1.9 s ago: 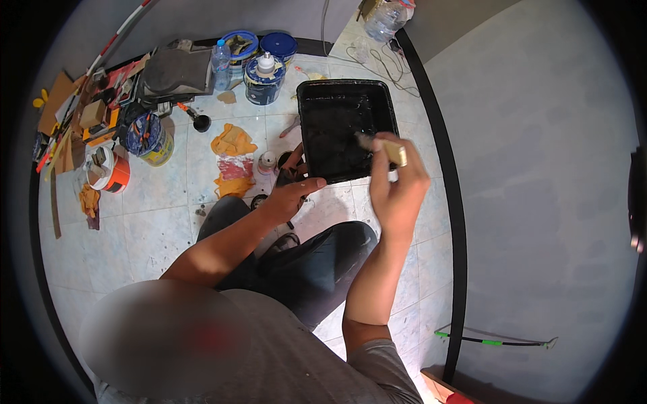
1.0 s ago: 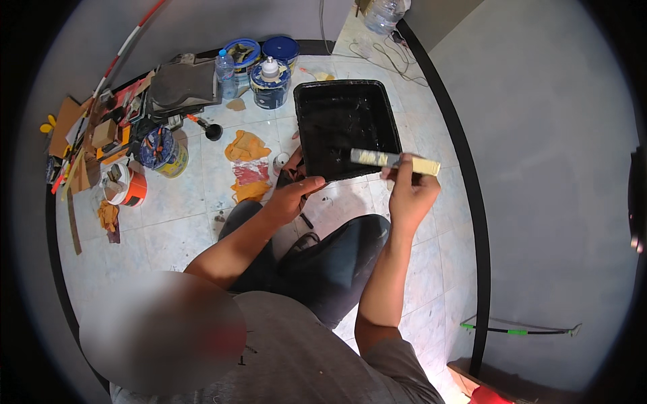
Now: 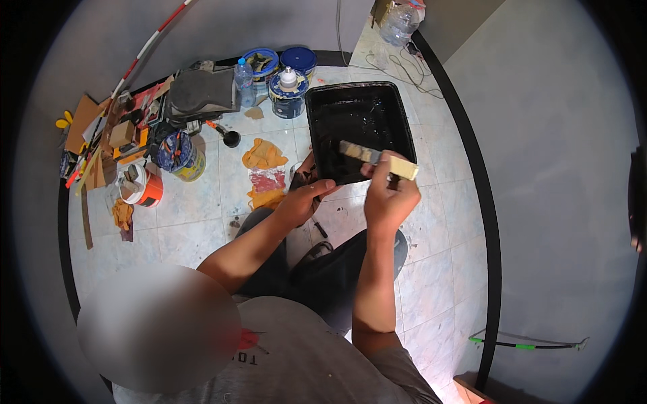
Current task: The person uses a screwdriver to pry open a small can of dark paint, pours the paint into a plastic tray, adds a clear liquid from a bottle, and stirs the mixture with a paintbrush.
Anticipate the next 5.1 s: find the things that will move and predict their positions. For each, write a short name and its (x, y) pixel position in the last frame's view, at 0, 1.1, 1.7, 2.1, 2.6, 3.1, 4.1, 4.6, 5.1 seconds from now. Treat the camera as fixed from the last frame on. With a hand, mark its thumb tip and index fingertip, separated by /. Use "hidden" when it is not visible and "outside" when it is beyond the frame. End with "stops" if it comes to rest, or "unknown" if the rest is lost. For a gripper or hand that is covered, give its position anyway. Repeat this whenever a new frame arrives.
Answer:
black plastic paint tray: (360, 132) (359, 125) (372, 121) (375, 119) (363, 118) (355, 117) (357, 130) (352, 128) (352, 126)
flat gray and cream stirring stick: (376, 159) (412, 167) (435, 178) (423, 190) (417, 222) (417, 199) (388, 149) (379, 143) (386, 121)
left hand: (331, 181)/(330, 150) (328, 175)/(331, 143) (345, 175)/(339, 135) (348, 173)/(340, 136) (343, 167)/(332, 131) (339, 170)/(332, 135) (336, 182)/(334, 150) (329, 180)/(330, 149) (325, 179)/(327, 149)
right hand: (391, 160)/(386, 160) (439, 178)/(429, 172) (457, 209)/(453, 192) (433, 221)/(436, 202) (424, 249)/(430, 233) (443, 219)/(434, 208) (395, 141)/(390, 144) (377, 134)/(379, 138) (388, 115)/(388, 114)

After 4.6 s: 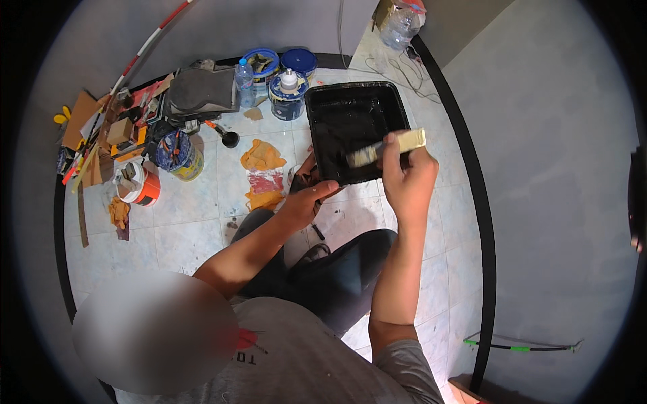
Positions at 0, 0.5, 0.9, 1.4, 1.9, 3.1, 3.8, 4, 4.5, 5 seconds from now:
black plastic paint tray: (357, 132) (357, 130) (361, 131) (364, 134) (371, 140) (369, 138) (367, 136) (367, 136) (374, 141) (372, 135)
flat gray and cream stirring stick: (384, 148) (392, 126) (347, 135) (378, 129) (353, 143) (367, 150) (375, 154) (383, 152) (386, 132) (411, 145)
right hand: (383, 139)/(384, 143) (394, 120)/(393, 120) (356, 143)/(351, 130) (381, 144)/(375, 129) (367, 168)/(354, 145) (366, 158)/(370, 151) (382, 144)/(385, 149) (382, 141)/(387, 148) (385, 121)/(393, 137) (411, 127)/(416, 147)

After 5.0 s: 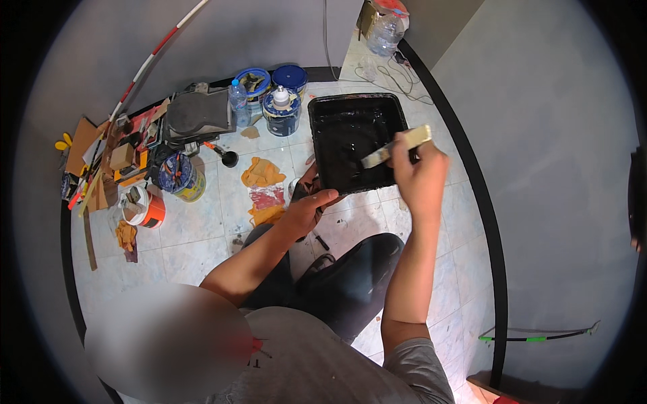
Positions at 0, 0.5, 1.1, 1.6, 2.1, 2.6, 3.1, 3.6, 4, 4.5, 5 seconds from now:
black plastic paint tray: (359, 142) (356, 139) (343, 133) (354, 138) (371, 148) (385, 200) (375, 212) (370, 214) stops
flat gray and cream stirring stick: (394, 147) (393, 156) (358, 147) (361, 144) (397, 170) (402, 225) (381, 240) (377, 245) (383, 243) stops
orange cloth rag: (267, 215) (267, 215) (267, 215) (267, 215) (267, 215) (267, 215) (267, 215) (267, 215) (267, 215) (269, 226) (231, 195)
left hand: (331, 193)/(332, 163) (328, 189)/(330, 162) (321, 180)/(324, 156) (329, 183)/(333, 158) (341, 188)/(349, 166) (350, 229)/(354, 216) (349, 230)/(352, 220) (344, 237)/(342, 221) (294, 231)/(292, 219) (256, 223)/(246, 221) (227, 195)/(219, 194)
right hand: (393, 130)/(400, 148) (388, 142)/(393, 153) (365, 138)/(374, 153) (368, 132)/(378, 147) (408, 163)/(406, 165) (414, 224)/(412, 223) (390, 240)/(387, 239) (384, 246)/(383, 244) (405, 263)/(404, 265) (418, 219)/(424, 217) (396, 224)/(400, 209)

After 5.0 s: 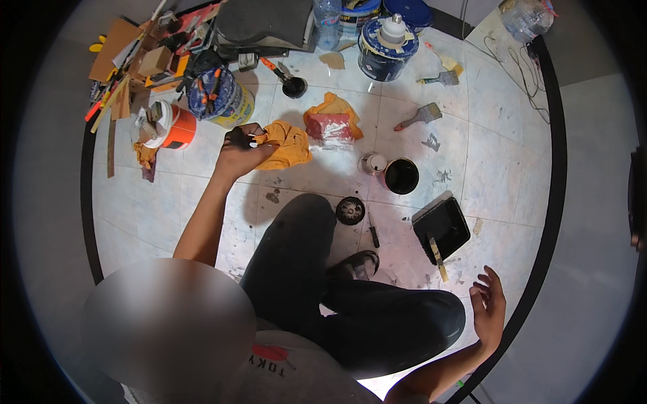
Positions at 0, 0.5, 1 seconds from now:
orange cloth rag: (281, 145) (415, 207) (492, 279)
left hand: (273, 146)/(263, 141) (399, 212)/(390, 192) (518, 312)/(520, 303)
right hand: (474, 290)/(487, 269) (453, 240)/(469, 204) (506, 310)/(504, 306)

